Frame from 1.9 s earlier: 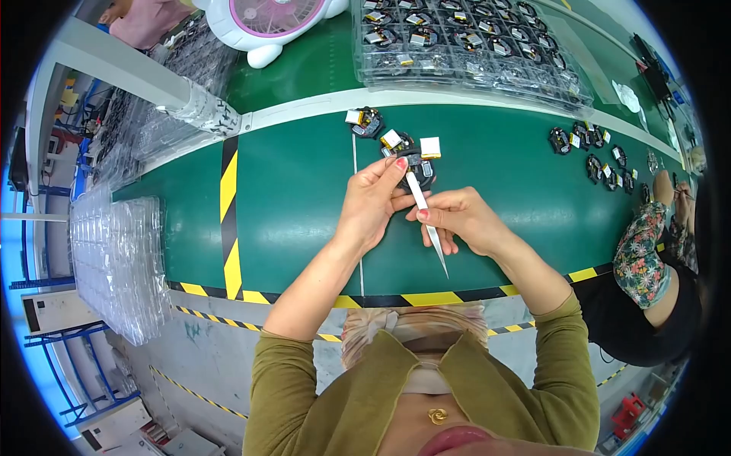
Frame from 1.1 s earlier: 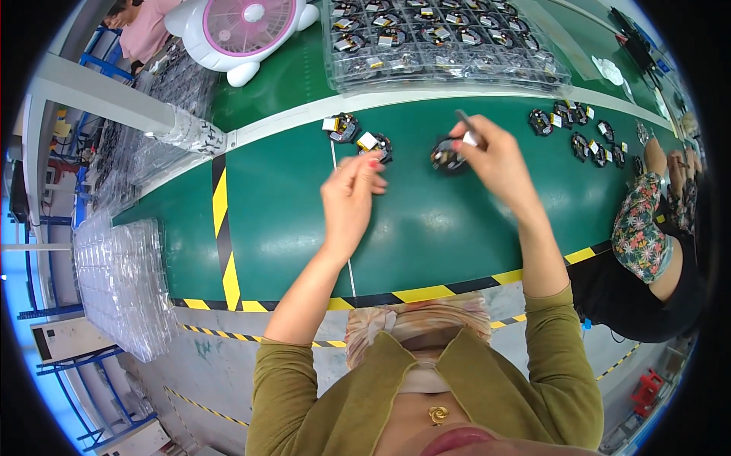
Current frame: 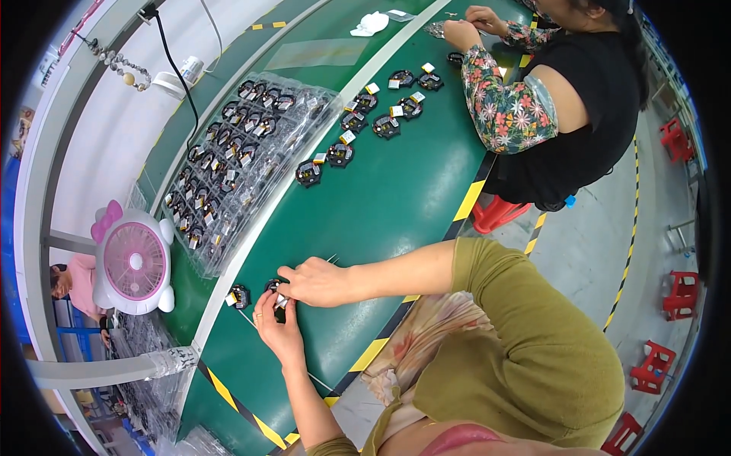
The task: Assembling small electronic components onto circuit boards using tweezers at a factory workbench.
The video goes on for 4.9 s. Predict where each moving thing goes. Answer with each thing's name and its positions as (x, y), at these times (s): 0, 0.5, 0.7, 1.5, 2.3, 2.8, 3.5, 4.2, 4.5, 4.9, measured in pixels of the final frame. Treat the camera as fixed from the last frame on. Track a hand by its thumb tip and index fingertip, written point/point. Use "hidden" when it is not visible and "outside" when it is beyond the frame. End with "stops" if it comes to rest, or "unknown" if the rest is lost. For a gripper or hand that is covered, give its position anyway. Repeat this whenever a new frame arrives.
metal tweezers: (306, 279) (281, 308) (285, 305) (289, 285) (290, 295) (291, 288) (293, 277) (298, 269) (298, 276) (289, 279)
round black circuit module with battery: (276, 290) (260, 292) (265, 290) (276, 294) (276, 313) (276, 320) (295, 298) (294, 286) (294, 288) (290, 303)
left hand: (286, 302)/(275, 295) (284, 309)/(271, 301) (290, 309)/(274, 301) (297, 315)/(281, 306) (279, 323)/(250, 313) (276, 327)/(253, 315) (281, 304)/(278, 298) (278, 305)/(273, 312) (282, 305)/(276, 311) (276, 311)/(271, 316)
right hand: (297, 293)/(290, 284) (288, 303)/(273, 294) (290, 298)/(273, 289) (279, 297)/(269, 280) (278, 306)/(267, 297) (273, 316)/(262, 306) (287, 293)/(278, 288) (294, 288)/(285, 278) (295, 294)/(283, 282) (290, 303)/(281, 296)

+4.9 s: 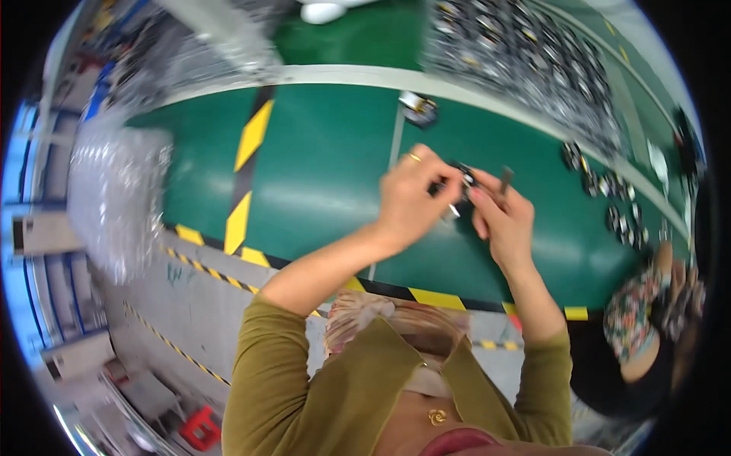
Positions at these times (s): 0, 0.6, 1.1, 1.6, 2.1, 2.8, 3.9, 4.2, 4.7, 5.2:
metal tweezers: (504, 186) (502, 208) (501, 204) (475, 197) (474, 186) (474, 184) (499, 196) (512, 187) (544, 202) (500, 192)
left hand: (454, 178)/(451, 176) (460, 190)/(456, 184) (460, 183)/(458, 177) (433, 175)/(440, 160) (437, 166)/(444, 144) (437, 163)/(444, 149) (447, 175)/(456, 165) (459, 179)/(467, 163) (444, 165)/(450, 158) (445, 167)/(447, 161)
right hand: (475, 194)/(470, 175) (479, 203)/(476, 181) (478, 200)/(475, 178) (465, 195)/(462, 172) (464, 197)/(472, 160) (472, 196)/(471, 173) (488, 190)/(490, 168) (494, 187)/(495, 166) (573, 175)/(531, 167) (495, 188)/(486, 176)

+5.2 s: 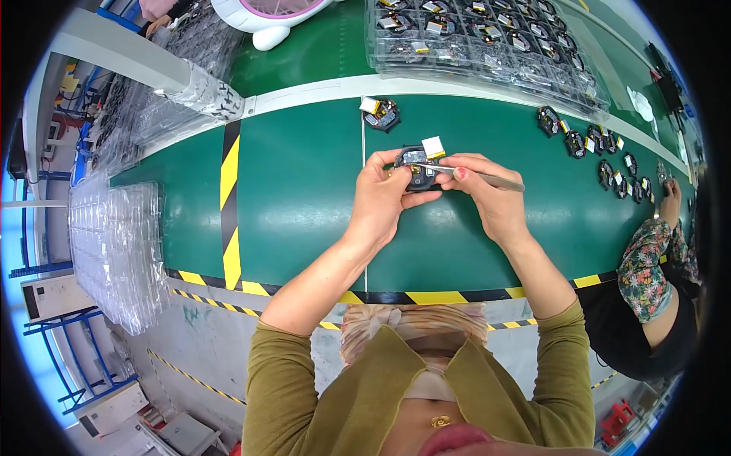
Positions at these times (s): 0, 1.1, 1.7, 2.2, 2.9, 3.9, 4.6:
metal tweezers: (468, 174) (469, 187) (471, 172) (473, 172) (474, 172) (481, 168) (436, 216)
left hand: (407, 163)/(409, 156) (411, 162)/(411, 154) (413, 164)/(416, 153) (417, 166)/(418, 154) (418, 167)/(414, 152) (409, 159)/(417, 142) (409, 149)/(430, 146)
right hand: (461, 171)/(450, 161) (453, 185)/(446, 170) (469, 168)/(456, 157) (473, 164)/(459, 154) (476, 164)/(461, 153) (484, 162)/(480, 143) (431, 209)/(422, 218)

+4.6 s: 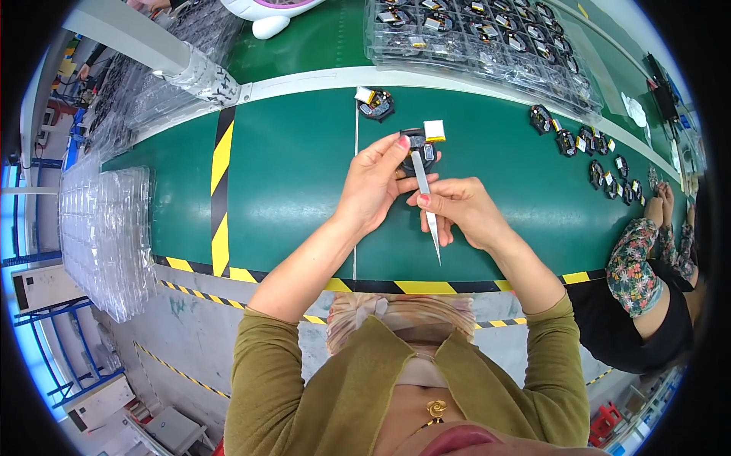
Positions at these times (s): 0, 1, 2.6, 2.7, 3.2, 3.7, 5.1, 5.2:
metal tweezers: (427, 205) (504, 131) (470, 167) (470, 169) (464, 176) (468, 171) (434, 188) (455, 174)
round black circuit module with battery: (416, 152) (525, 113) (537, 132) stops
round black circuit module with battery: (376, 105) (376, 105) (429, 165) (430, 166) (427, 167) (429, 169) (427, 155) (428, 164)
left hand: (402, 137)/(423, 137) (363, 95)/(359, 81) (426, 163)/(422, 160) (426, 164)/(422, 161) (426, 165)/(422, 162) (430, 162)/(432, 139) (412, 142)/(428, 137) (419, 152)/(432, 143)
right hand: (422, 197)/(413, 206) (499, 135)/(510, 124) (447, 170)/(438, 154) (448, 170)/(439, 155) (446, 174)/(442, 149) (447, 172)/(438, 159) (432, 190)/(434, 161) (450, 170)/(453, 159)

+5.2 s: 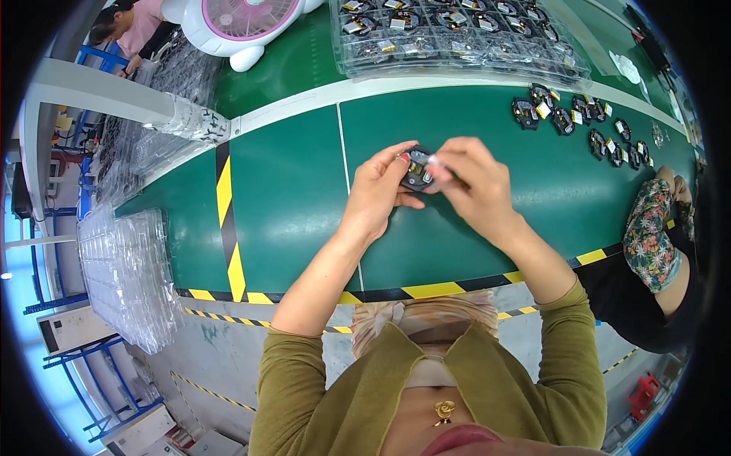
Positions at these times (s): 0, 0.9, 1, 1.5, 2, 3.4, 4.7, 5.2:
metal tweezers: (443, 174) (459, 158) (457, 158) (452, 171) (461, 156) hidden (426, 204) (423, 187)
round black circuit module with battery: (416, 169) (409, 161) (408, 162) (403, 157) (411, 157) (414, 156) (414, 153) (389, 144)
left hand: (405, 158)/(418, 146) (402, 160)/(417, 146) (402, 160)/(417, 147) (398, 156)/(412, 144) (405, 156)/(419, 142) (409, 161)/(416, 136) (393, 139)/(419, 140) (391, 142)/(385, 116)
right hand: (437, 171)/(438, 159) (451, 152)/(438, 147) (449, 151)/(437, 147) (440, 169)/(430, 155) (457, 150)/(443, 144) unknown

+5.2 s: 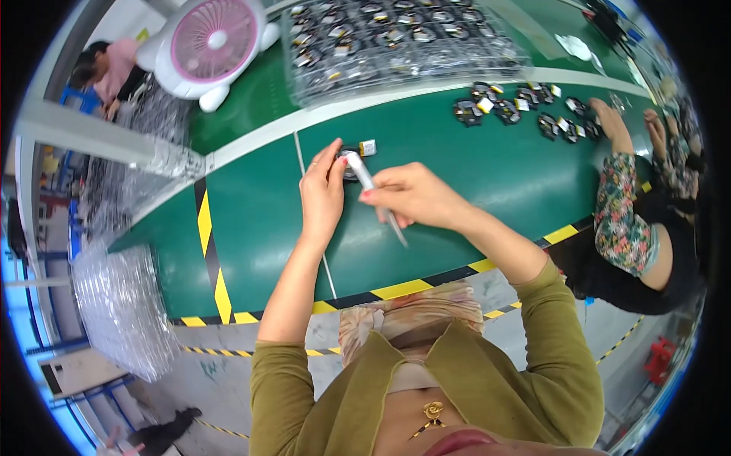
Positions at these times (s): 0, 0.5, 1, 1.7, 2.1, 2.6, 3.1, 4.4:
metal tweezers: (376, 196) (322, 189) (423, 145) (499, 96) (640, 92) (639, 79) (404, 18) (318, 46)
round black circuit module with battery: (484, 96) (484, 96) (571, 98) (553, 84) stops
round black circuit module with battery: (467, 112) (499, 117) (568, 116) (563, 111) stops
round black circuit module with battery: (348, 163) (466, 114) (552, 89) (542, 92) stops
round black circuit module with battery: (507, 112) (507, 112) (565, 141) stops
round black circuit module with battery: hidden (433, 35) (433, 35) (468, 28) (433, 21) (439, 27) (311, 140) (281, 169)
round black circuit module with battery: hidden hidden hidden hidden hidden hidden (399, 38) (311, 157)
round black circuit module with battery: hidden hidden hidden hidden hidden hidden (311, 56) (288, 56)
left hand: (347, 160)/(340, 138) (494, 146)/(492, 102) (559, 119)/(562, 95) (457, 33)/(436, 25) (429, 21)/(417, 25) (436, 33)/(419, 16) (322, 137)/(311, 131) (286, 51)/(289, 52)
right hand: (368, 199)/(373, 210) (355, 244)/(349, 225) (454, 210)/(447, 197) (524, 174)/(507, 146) unknown

